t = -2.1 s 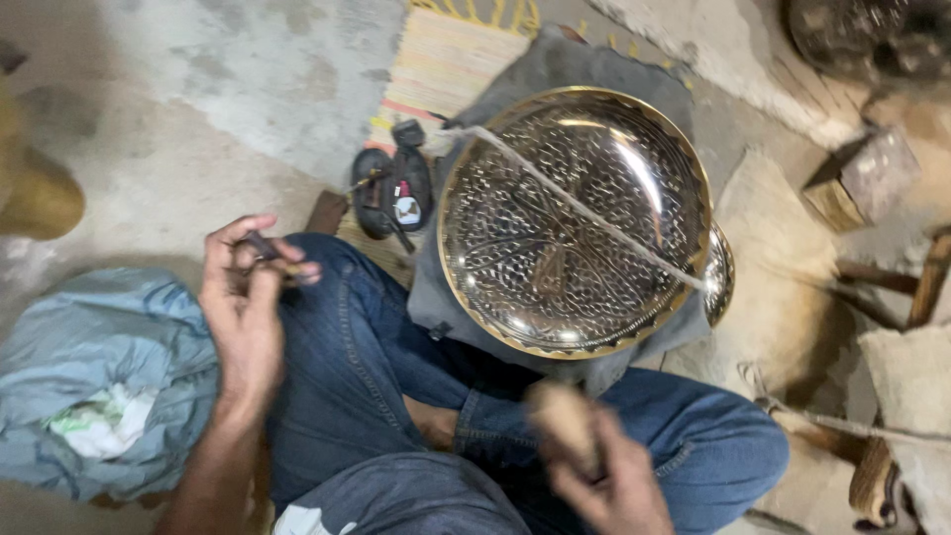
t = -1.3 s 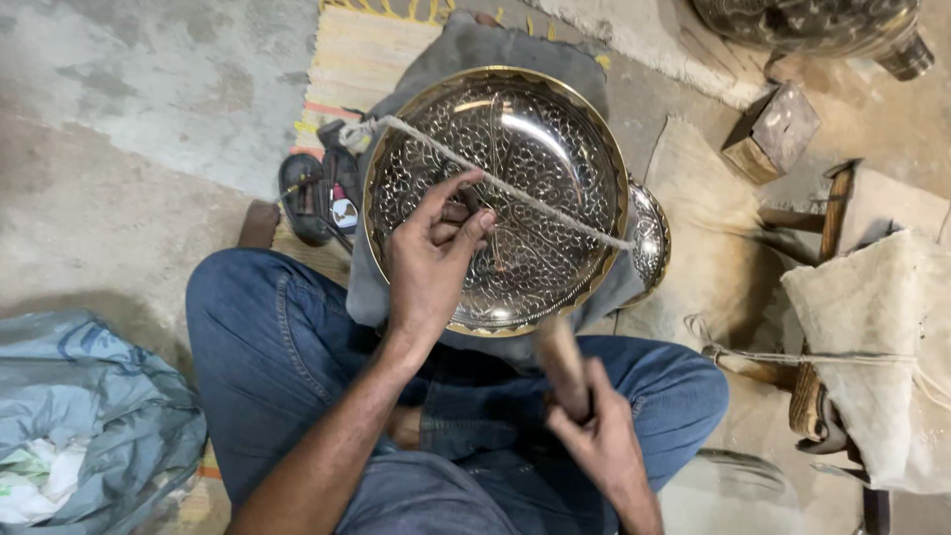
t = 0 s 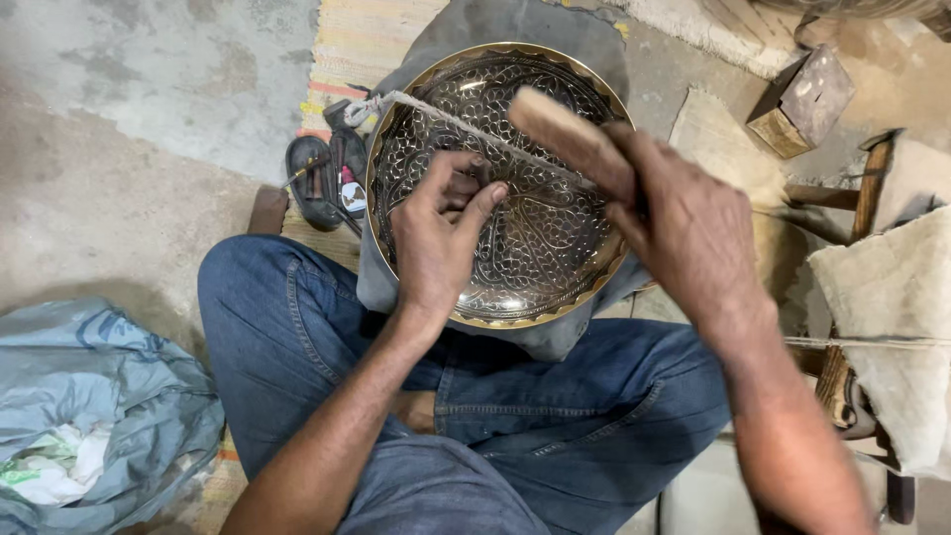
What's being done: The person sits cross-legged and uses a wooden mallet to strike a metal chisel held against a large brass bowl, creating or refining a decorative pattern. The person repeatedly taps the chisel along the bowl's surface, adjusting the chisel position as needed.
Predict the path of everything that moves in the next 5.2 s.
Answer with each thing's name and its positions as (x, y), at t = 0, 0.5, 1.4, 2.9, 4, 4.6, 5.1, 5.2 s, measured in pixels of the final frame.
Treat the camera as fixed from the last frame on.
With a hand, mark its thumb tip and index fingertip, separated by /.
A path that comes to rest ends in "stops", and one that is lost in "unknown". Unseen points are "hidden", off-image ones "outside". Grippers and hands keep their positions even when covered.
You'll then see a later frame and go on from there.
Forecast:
wooden mallet: (587, 152) (577, 130) (638, 71) (603, 97) (573, 158) (573, 164) (695, 113) (580, 180)
right hand: (613, 206)/(623, 136) (619, 173)/(622, 113) (626, 132)/(648, 90) (624, 167)/(639, 137) (614, 184)/(634, 149) (622, 191)/(647, 161) (653, 182)/(656, 153) (638, 198)/(647, 173)

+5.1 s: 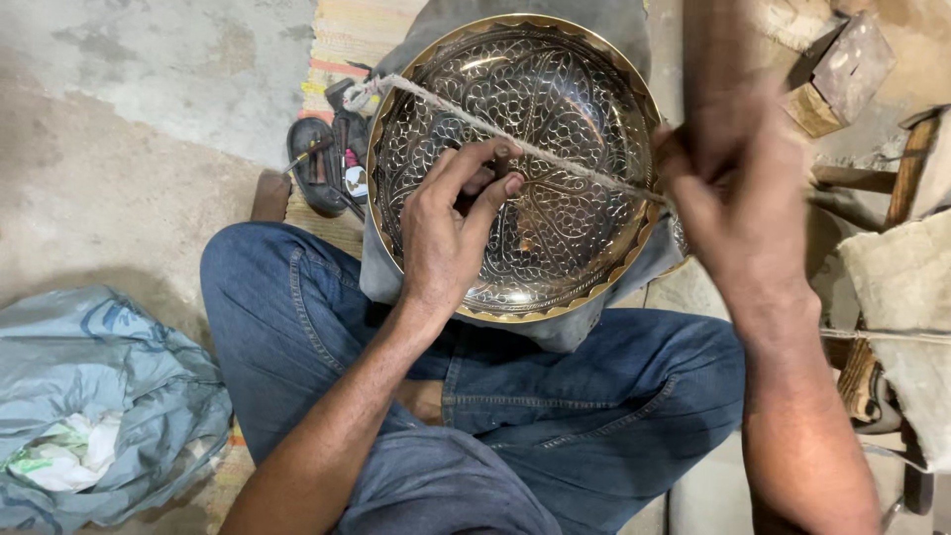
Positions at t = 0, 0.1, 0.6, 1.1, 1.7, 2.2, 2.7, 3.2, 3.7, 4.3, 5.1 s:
wooden mallet: (721, 89) (594, 163) (594, 137) (651, 88) (585, 176) (582, 182) (574, 183) (579, 190) (573, 187) (621, 159) (587, 180)
small metal chisel: (502, 165) (500, 170) (501, 171) (504, 170) (497, 181) (493, 186) (493, 185) (498, 186) (496, 190) (507, 184) (501, 194)
left hand: (517, 186)/(507, 152) (513, 182)/(505, 149) (519, 187)/(508, 148) (517, 194)/(512, 158) (514, 191)/(508, 157) (511, 194)/(507, 154) (510, 198)/(506, 159) (513, 199)/(507, 155) (513, 203)/(512, 166) stops
right hand: (673, 165)/(677, 134) (655, 182)/(666, 155) (636, 189)/(666, 160) (643, 185)/(666, 153) (631, 216)/(646, 172) (628, 210)/(650, 180) (624, 220)/(639, 185) (628, 236)/(648, 206) (633, 231)/(650, 203) (622, 232)/(663, 202) (631, 236)/(662, 206)

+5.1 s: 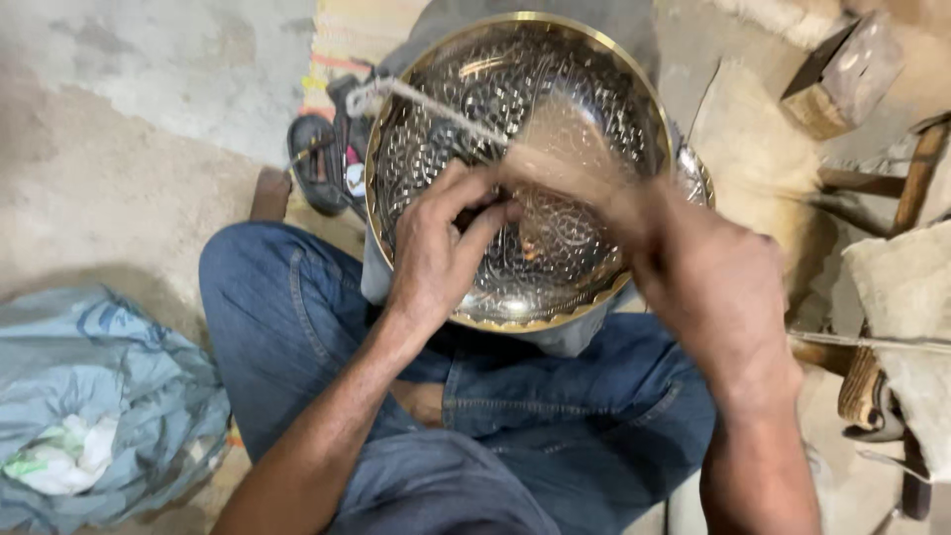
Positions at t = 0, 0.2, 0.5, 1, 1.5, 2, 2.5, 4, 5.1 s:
engraved brass bowl: (519, 171) (519, 171) (519, 171) (519, 171) (508, 223) (485, 263) (525, 230) stops
wooden mallet: (591, 181) (625, 158) (590, 216) (763, 198) (743, 216) (721, 237) (697, 259) (689, 64) (578, 270)
small metal chisel: (504, 195) (510, 191) (505, 201) (246, 116) (311, 173) (372, 227) (430, 278) (403, 10) (483, 250)
white knotted rope: (490, 135) (490, 135) (490, 135) (490, 135) (506, 196) (485, 244) (486, 218) (431, 94) (440, 93)
grey cloth-covered support pad: (513, 163) (513, 163) (513, 163) (513, 163) (511, 184) (493, 208) (502, 207) stops
left hand: (514, 208)/(517, 166) (515, 220)/(519, 181) (513, 217)/(516, 173) (268, 89)/(265, 67) (421, 190)/(447, 179) (390, 224)/(388, 209) (450, 296)/(444, 257) (433, 29)/(420, 34) (483, 270)/(478, 233)
right hand: (635, 238)/(667, 209) (622, 245)/(645, 224) (638, 265)/(661, 211) (705, 208)/(697, 200) (646, 247)/(605, 239) (640, 287)/(608, 282) (648, 281)/(703, 258) (665, 99)/(710, 56) (615, 336)/(638, 245)

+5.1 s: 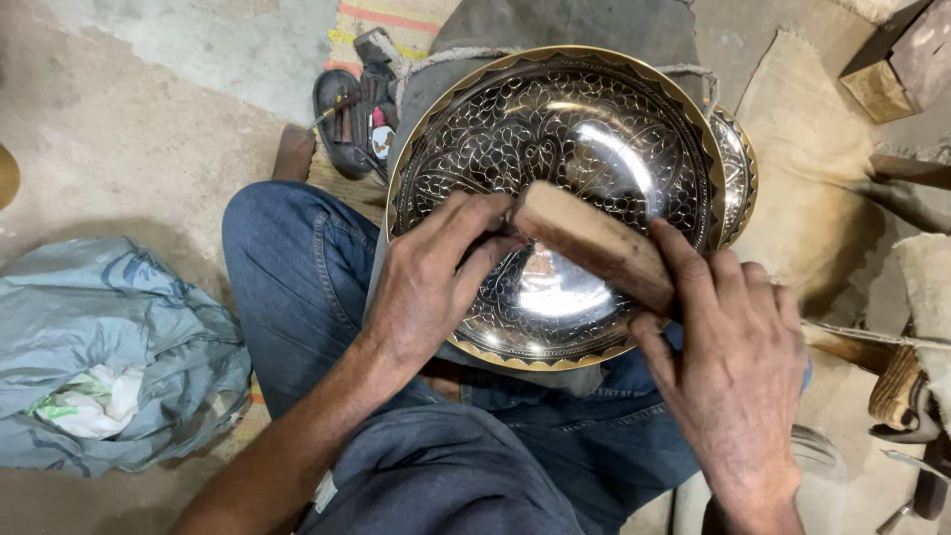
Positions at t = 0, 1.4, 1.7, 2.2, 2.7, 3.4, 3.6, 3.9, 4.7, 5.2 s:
wooden mallet: (606, 250) (681, 214) (607, 226) (597, 246) (606, 250) (592, 239) (707, 197) (809, 188) (617, 251) (605, 255)
small metal chisel: (508, 223) (504, 217) (496, 222) (490, 229) (488, 227) (489, 226) (502, 216) stops
right hand: (639, 319)/(674, 226) (663, 267)/(707, 234) (667, 263)/(693, 225) (659, 282)/(686, 250) (665, 281)/(696, 246) (663, 288)/(684, 251) (666, 279)/(709, 256) (669, 246)/(705, 222) (688, 297)/(721, 252) (670, 283)/(694, 251)

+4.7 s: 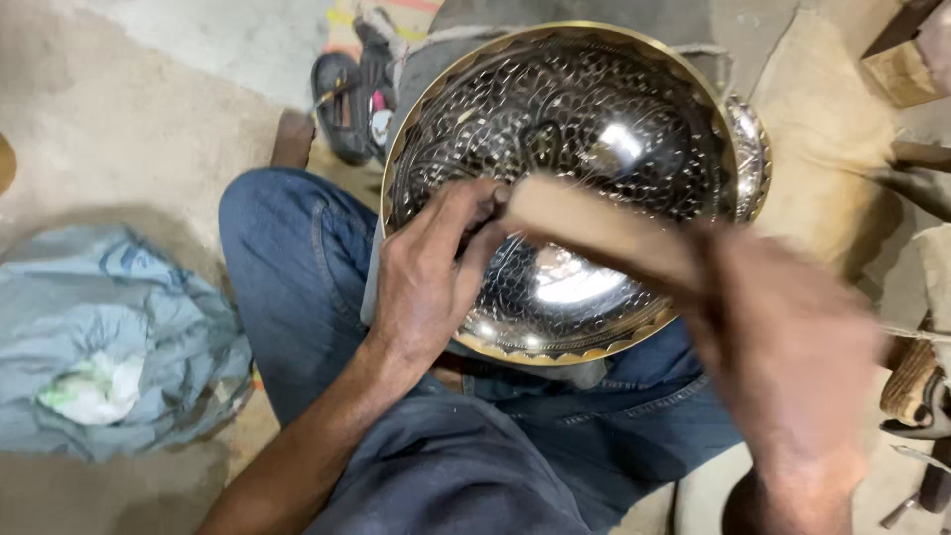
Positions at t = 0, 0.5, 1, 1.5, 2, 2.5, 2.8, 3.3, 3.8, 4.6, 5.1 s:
wooden mallet: (624, 241) (611, 244) (611, 236) (651, 217) (594, 233) (598, 229) (593, 236) (603, 239) (608, 245) (713, 219) (649, 226)
small metal chisel: (501, 201) (504, 204) (490, 208) (499, 207) (480, 221) (484, 216) (476, 222) (482, 218) (485, 219) (501, 211) (500, 210)
left hand: (510, 225)/(498, 189) (509, 228)/(500, 189) (496, 228)/(484, 202) (506, 229)/(489, 197) stops
right hand: (696, 288)/(732, 242) (678, 273)/(704, 241) (659, 274)/(682, 209) (662, 247)/(717, 205) (667, 262)/(702, 232) (670, 272)/(689, 239) (662, 256)/(698, 225) (657, 264)/(691, 233) (667, 264)/(706, 238) (671, 293)/(697, 252) (684, 259)/(723, 221)

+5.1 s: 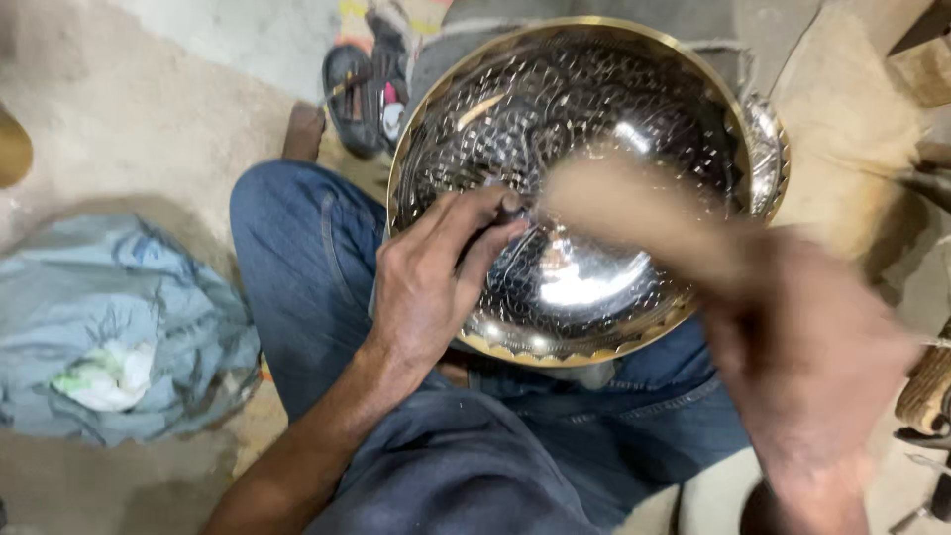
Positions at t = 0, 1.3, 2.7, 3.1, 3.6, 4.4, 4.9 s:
engraved brass bowl: (569, 190) (569, 190) (569, 190) (569, 190) (569, 190) (550, 146) (543, 147)
wooden mallet: (661, 226) (706, 253) (624, 228) (670, 228) (782, 268) (818, 149) (748, 170)
small metal chisel: (510, 207) (498, 209) (500, 214) (501, 217) (431, 209) (504, 207) (540, 218)
left hand: (507, 228)/(500, 189) (499, 233)/(492, 195) (496, 236)/(493, 197) (497, 237)/(493, 202) (465, 210)/(451, 183) (517, 233)/(514, 192) (544, 244)/(551, 214)
right hand: (696, 260)/(738, 222) (679, 285)/(737, 240) (659, 300)/(699, 262) (660, 304)/(695, 262) (676, 308)/(742, 288) (701, 191)/(742, 159) (691, 209)/(753, 191)

